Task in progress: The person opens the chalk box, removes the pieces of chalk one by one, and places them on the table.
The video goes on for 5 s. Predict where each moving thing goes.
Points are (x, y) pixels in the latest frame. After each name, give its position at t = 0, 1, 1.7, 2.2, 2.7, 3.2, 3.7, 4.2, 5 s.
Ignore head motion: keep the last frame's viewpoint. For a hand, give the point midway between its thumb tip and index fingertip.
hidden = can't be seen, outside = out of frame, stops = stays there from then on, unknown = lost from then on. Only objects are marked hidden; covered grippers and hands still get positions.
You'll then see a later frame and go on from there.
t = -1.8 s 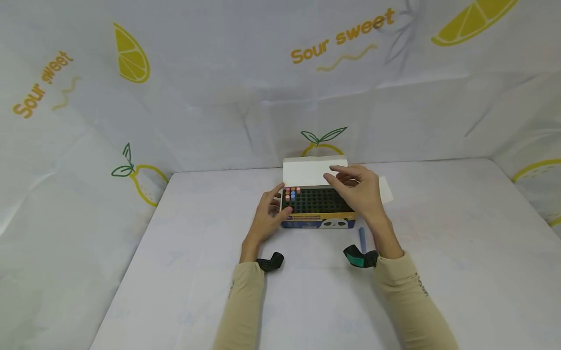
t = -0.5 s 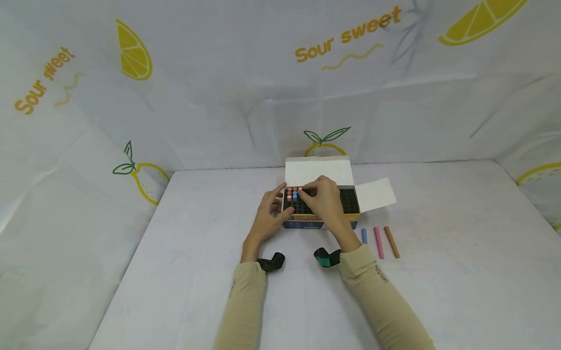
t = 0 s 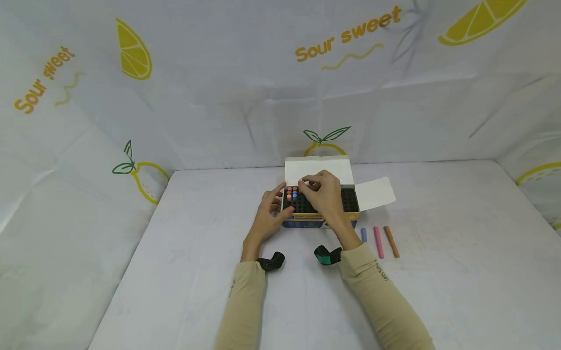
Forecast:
light pink chalk stick: (301, 185) (302, 181) (316, 193) (340, 202) (381, 209) (405, 229) (405, 239) stops
right hand: (307, 183) (307, 172) (322, 184) (346, 197) (389, 203) (408, 220) (407, 227) stops

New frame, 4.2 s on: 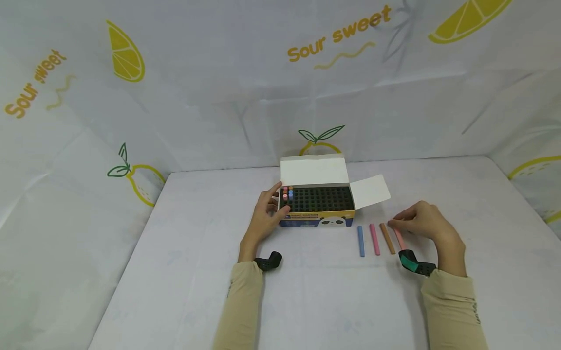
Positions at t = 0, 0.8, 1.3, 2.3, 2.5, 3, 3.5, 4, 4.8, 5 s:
blue chalk stick: (290, 197) (290, 197) (290, 197) (290, 197) (290, 197) (290, 197) (290, 197) (290, 195) (288, 188) (289, 185)
right hand: (400, 225) (401, 224) (408, 211) (363, 173) (340, 175) (303, 185) (296, 196) (296, 198) (293, 189) (293, 186)

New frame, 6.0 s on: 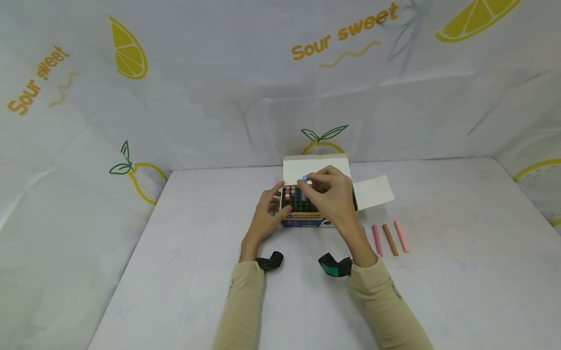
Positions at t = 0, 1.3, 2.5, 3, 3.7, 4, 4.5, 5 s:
blue chalk stick: (304, 189) (342, 199) (413, 225) (417, 233) stops
right hand: (309, 182) (348, 193) (419, 218) (424, 225) (417, 223) stops

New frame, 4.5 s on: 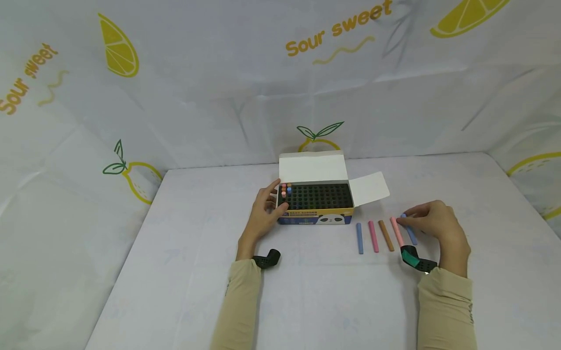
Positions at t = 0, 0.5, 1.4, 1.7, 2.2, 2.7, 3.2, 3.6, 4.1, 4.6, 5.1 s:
blue chalk stick: (289, 191) (289, 191) (289, 191) (289, 191) (289, 191) (289, 190) (289, 186) (288, 183) (287, 180) (290, 181) (302, 190)
right hand: (411, 219) (411, 217) (392, 175) (346, 175) (300, 184) (295, 191) (295, 188) (293, 183) (291, 178) (296, 174) (308, 182)

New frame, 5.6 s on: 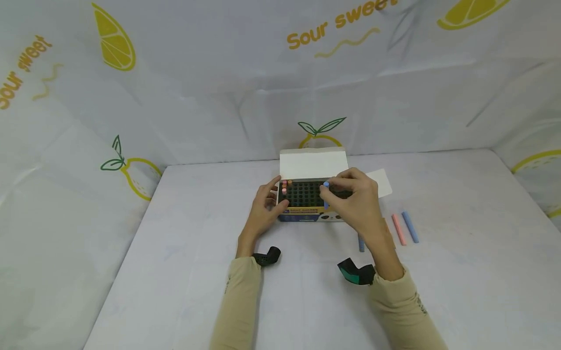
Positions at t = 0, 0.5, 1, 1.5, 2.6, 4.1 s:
blue chalk stick: (326, 193) (358, 198) (411, 204) (428, 223) (424, 227) (422, 225)
right hand: (333, 187) (365, 189) (420, 194) (437, 211) (428, 213) (414, 172)

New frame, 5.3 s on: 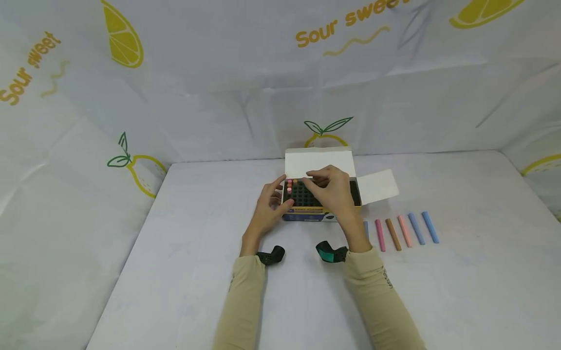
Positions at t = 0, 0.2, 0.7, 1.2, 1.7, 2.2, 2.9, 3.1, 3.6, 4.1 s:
brown chalk stick: (295, 182) (295, 182) (295, 182) (294, 181) (293, 176) (294, 174) (311, 174) (321, 179) (344, 187) (368, 187)
right hand: (312, 178) (304, 180) (301, 183) (300, 181) (299, 173) (298, 167) (316, 167) (326, 170) (352, 178) (378, 177)

